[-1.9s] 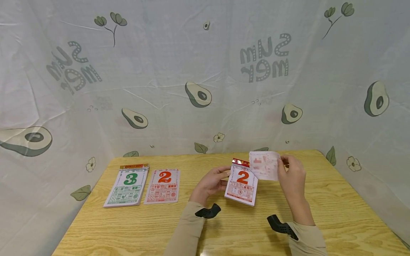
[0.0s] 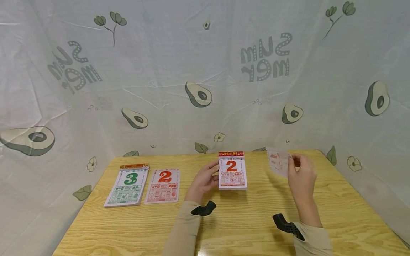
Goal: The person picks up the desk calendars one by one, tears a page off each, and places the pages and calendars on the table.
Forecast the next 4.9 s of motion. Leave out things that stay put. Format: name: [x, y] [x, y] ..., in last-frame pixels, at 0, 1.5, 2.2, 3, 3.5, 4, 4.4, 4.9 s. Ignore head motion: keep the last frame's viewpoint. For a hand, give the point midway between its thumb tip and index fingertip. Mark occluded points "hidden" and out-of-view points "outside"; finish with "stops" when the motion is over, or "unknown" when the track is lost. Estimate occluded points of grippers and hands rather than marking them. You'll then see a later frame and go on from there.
small tear-off calendar with red 2: [232, 171] [218, 171] [206, 177] [202, 179] [201, 180] [200, 181] stops
small calendar page with red 1: [278, 161] [265, 164] [248, 173] [237, 178] [236, 180] [237, 181] [235, 181] [232, 181]
left hand: [225, 163] [210, 163] [198, 169] [194, 170] [193, 171] [193, 172] [193, 172] [190, 170]
right hand: [294, 157] [276, 162] [258, 171] [244, 181] [238, 188] [235, 190] [232, 189] [229, 192]

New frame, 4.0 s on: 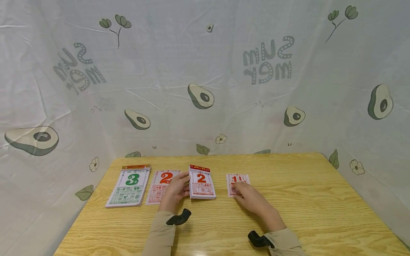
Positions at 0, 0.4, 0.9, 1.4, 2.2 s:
small calendar page with red 1: [238, 183] [237, 183] [234, 183] [230, 184] [227, 184]
left hand: [194, 173] [194, 174] [191, 172] [187, 170] [184, 169]
right hand: [236, 192] [233, 191] [230, 194] [226, 195] [224, 197]

